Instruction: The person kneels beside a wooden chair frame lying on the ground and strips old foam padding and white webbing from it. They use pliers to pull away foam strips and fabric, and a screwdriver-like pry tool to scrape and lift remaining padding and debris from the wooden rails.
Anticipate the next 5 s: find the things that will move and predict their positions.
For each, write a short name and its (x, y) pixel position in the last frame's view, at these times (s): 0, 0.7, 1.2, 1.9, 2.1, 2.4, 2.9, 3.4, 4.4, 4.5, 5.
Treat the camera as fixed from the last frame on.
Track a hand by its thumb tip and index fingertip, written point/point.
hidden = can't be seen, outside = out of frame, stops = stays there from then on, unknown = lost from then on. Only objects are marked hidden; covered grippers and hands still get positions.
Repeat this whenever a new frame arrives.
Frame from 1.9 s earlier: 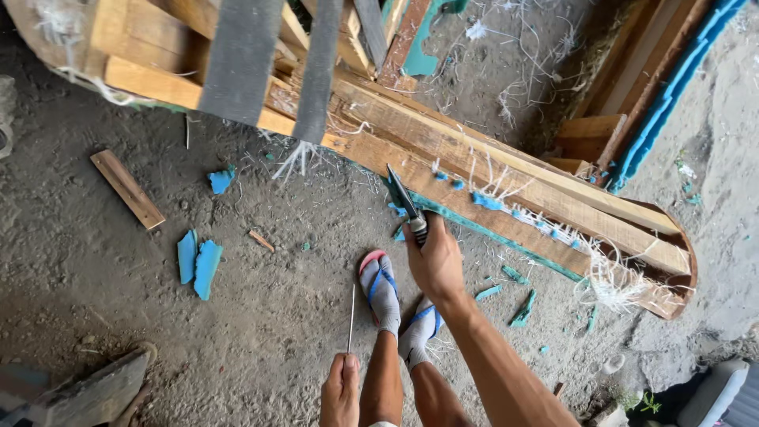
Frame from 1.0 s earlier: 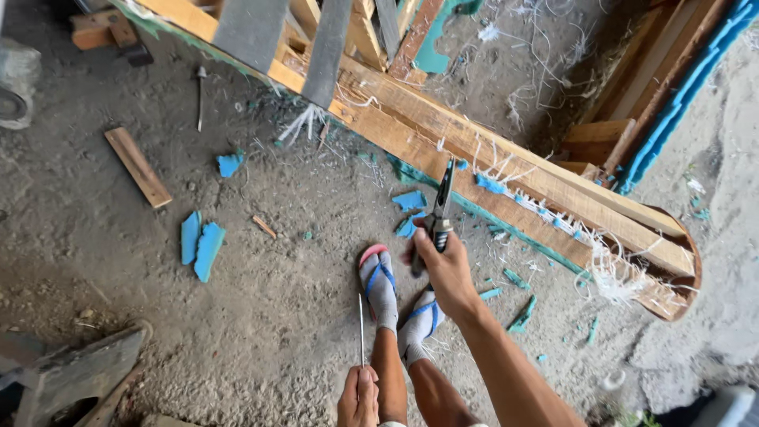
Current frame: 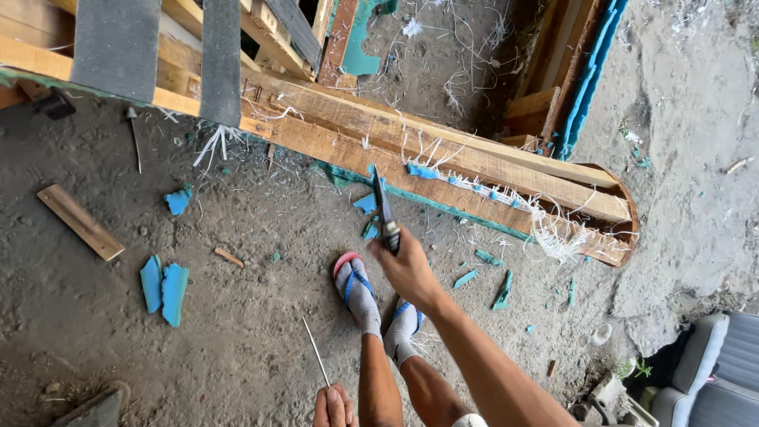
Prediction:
long-nose pliers: (387, 219) (396, 215) (414, 206) (418, 208) (403, 216) (396, 201) (399, 191) (398, 195) (446, 333) (433, 314) (383, 222)
black-handled screwdriver: (326, 380) (322, 360) (305, 345) (298, 346) (307, 346) (314, 345) (314, 328) (330, 333) (314, 324) (295, 277) (294, 218)
small blue foam scrap: (372, 171) (390, 157) (394, 157) hidden hidden hidden hidden hidden hidden hidden (389, 166)
left hand: (330, 386)/(345, 393) (325, 372)/(341, 378) (306, 357)/(323, 365) (301, 357)/(319, 365) (308, 358)/(326, 364) (312, 354)/(331, 364) (315, 339)/(333, 346) (330, 343)/(349, 349) (317, 321)/(321, 307) (298, 291)/(307, 278) (303, 237)/(300, 218)
right hand: (373, 245)/(382, 243) (387, 237)/(380, 235) (403, 218)/(421, 218) (402, 230)/(410, 225) (396, 239)/(385, 227) (384, 209)/(379, 222) (385, 199)/(400, 189) (377, 210)/(377, 212) (400, 308)/(402, 298) (385, 291)/(392, 279) (369, 236)/(376, 225)

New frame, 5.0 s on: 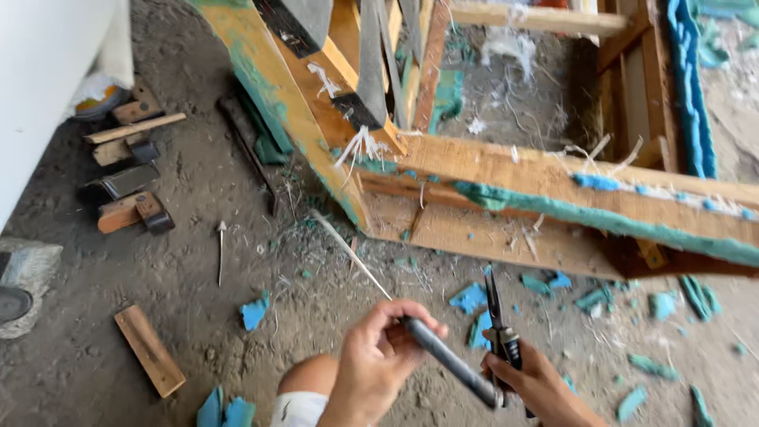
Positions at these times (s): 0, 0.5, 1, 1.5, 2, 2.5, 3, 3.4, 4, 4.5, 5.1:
long-nose pliers: (502, 340) (541, 369) (600, 345) (628, 391) (558, 141) (693, 202) (691, 312) (600, 319) outside outside outside
black-handled screwdriver: (409, 320) (257, 219) (343, 198) (388, 213) (430, 149) outside (480, 133) (482, 123) (486, 107) outside (506, 131)
small blue foam scrap: (487, 270) (512, 251) (572, 203) (567, 210) outside (593, 57) (610, 171) (269, 87) hidden hidden hidden
left hand: (422, 348)/(418, 318) (294, 230)/(302, 229) (417, 167)/(391, 198) (453, 193)/(410, 205) (486, 138)/(445, 164) outside (534, 128)/(490, 155) (516, 191)/(500, 180) (539, 108)/(501, 139) outside/(523, 12) (553, 132)/(524, 151)
right hand: (488, 361)/(490, 347) (526, 387)/(527, 369) (563, 399)/(644, 312) (584, 422)/(667, 329) (518, 228)/(462, 1) (668, 268)/(729, 145) (657, 358)/(720, 263) (630, 397)/(731, 294) (729, 188)/outside (717, 410)/outside (690, 403)/outside

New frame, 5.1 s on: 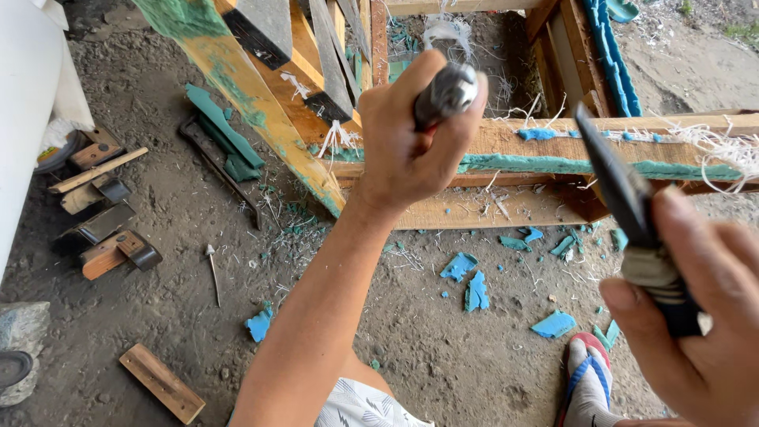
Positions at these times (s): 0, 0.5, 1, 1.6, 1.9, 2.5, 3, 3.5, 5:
long-nose pliers: (648, 251) (467, 47) (601, 231) (534, 248) (507, 178) (494, 142) (502, 117) (507, 132) (494, 151)
black-handled screwdriver: (441, 101) (398, 66) (394, 97) (363, 97) (327, 242) (376, 250) (395, 243) (390, 244) (396, 242)
left hand: (474, 95)/(459, 114) (442, 67)/(428, 100) outside (401, 104)/(398, 144) (356, 231)/(359, 247) (393, 246)/(395, 265) (410, 237)/(411, 255) (408, 238)/(406, 259) (412, 238)/(413, 257)
right hand: (607, 273)/(660, 188) (464, 110)/(407, 2) (589, 263)/(614, 187) (534, 306)/(528, 240) (531, 220)/(522, 207) (537, 160)/(541, 142) (553, 100)/(482, 97) (538, 146)/(542, 119) (527, 180)/(549, 167)

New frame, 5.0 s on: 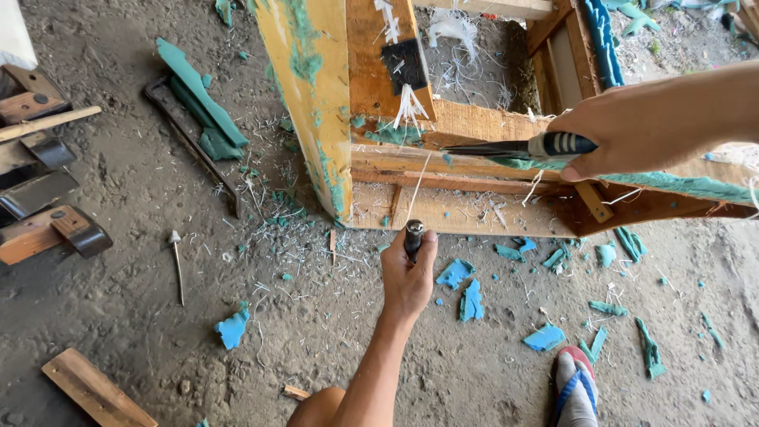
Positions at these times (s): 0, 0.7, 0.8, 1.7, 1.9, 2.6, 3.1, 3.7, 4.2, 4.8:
long-nose pliers: (534, 147) (514, 133) (529, 148) (605, 328) (592, 334) (570, 341) (555, 347) (465, 200) (489, 330) (586, 354)
black-handled screwdriver: (413, 238) (320, 293) (307, 277) (324, 184) (234, 237) (327, 95) (353, 119) (343, 307) (306, 343) (568, 183)
left hand: (432, 235)/(430, 257) (357, 263)/(361, 265) (361, 228)/(357, 233) (375, 138)/(371, 166) (340, 161)/(325, 169) (424, 35)/(401, 95) (397, 86)/(384, 123) (366, 289)/(371, 308) (359, 309)/(359, 302) (621, 155)/(569, 174)
right hand: (569, 180)/(592, 169) (545, 124)/(515, 98) (568, 161)/(565, 140) (598, 358)/(599, 322) (586, 362)/(587, 335) (560, 363)/(566, 340) (547, 369)/(555, 349) (464, 238)/(487, 240) (487, 353)/(503, 348) (570, 379)/(584, 340)

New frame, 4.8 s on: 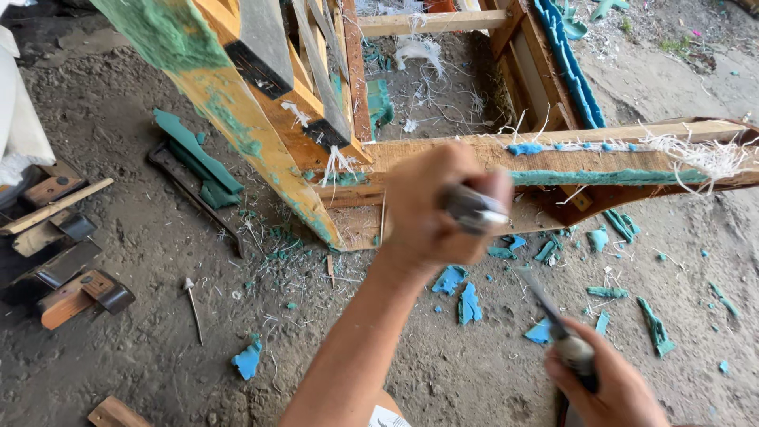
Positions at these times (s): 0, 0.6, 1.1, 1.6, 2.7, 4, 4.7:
long-nose pliers: (567, 342) (733, 206) (665, 308) (671, 290) (638, 177) (617, 267) (638, 226)
black-handled screwdriver: (468, 208) (607, 176) (424, 19) (565, 29) (530, 127) (507, 25) (521, 101)
left hand: (500, 182)/(471, 199) (642, 183)/(604, 175) outside/(448, 33) (612, 23)/outside (568, 129)/(534, 145) (564, 7)/(554, 36) (547, 110)/(531, 123)
right hand: (554, 368)/(564, 329) (685, 232)/(730, 199) (646, 333)/(671, 272) (647, 316)/(681, 260) (629, 219)/(668, 144) (600, 295)/(613, 232) (625, 210)/(657, 104)

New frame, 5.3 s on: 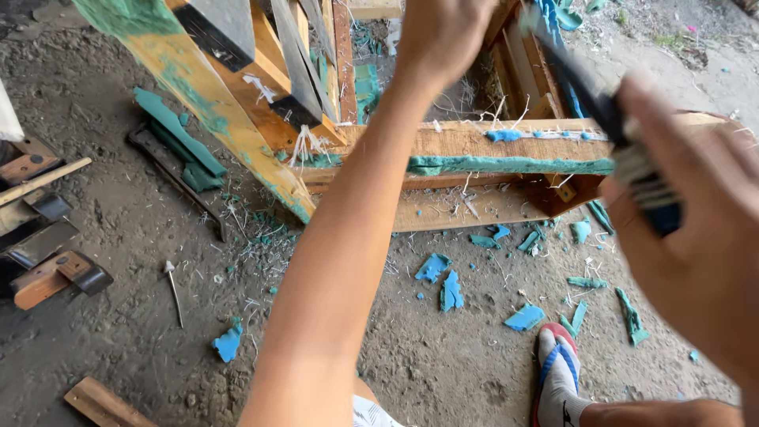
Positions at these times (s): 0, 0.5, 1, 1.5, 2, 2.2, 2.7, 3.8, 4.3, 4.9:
long-nose pliers: (629, 154) (521, 218) (485, 159) (471, 137) (572, 272) (561, 325) (528, 333) (680, 81) (566, 263) (537, 310)
black-handled screwdriver: (411, 118) (354, 142) (363, 253) (369, 267) (367, 266) (328, 275) (362, 111) (468, 75) (460, 4) (440, 5)
short green foam piece: (426, 166) (426, 166) (413, 163) (432, 163) (523, 235) (483, 269) stops
left hand: outside/(484, 5) (396, 134)/(399, 164) (379, 249)/(382, 266) (383, 261)/(386, 278) (379, 257)/(382, 274) (349, 253)/(355, 272) (421, 76)/(416, 113) (519, 84)/(479, 95) outside/(477, 11) outside/(459, 41)
right hand: (608, 188)/(634, 105) (535, 258)/(515, 239) (499, 181)/(506, 175) (524, 106)/(464, 113) (592, 303)/(571, 268) (567, 353)/(569, 343) (521, 347)/(527, 350) (677, 85)/outside unknown

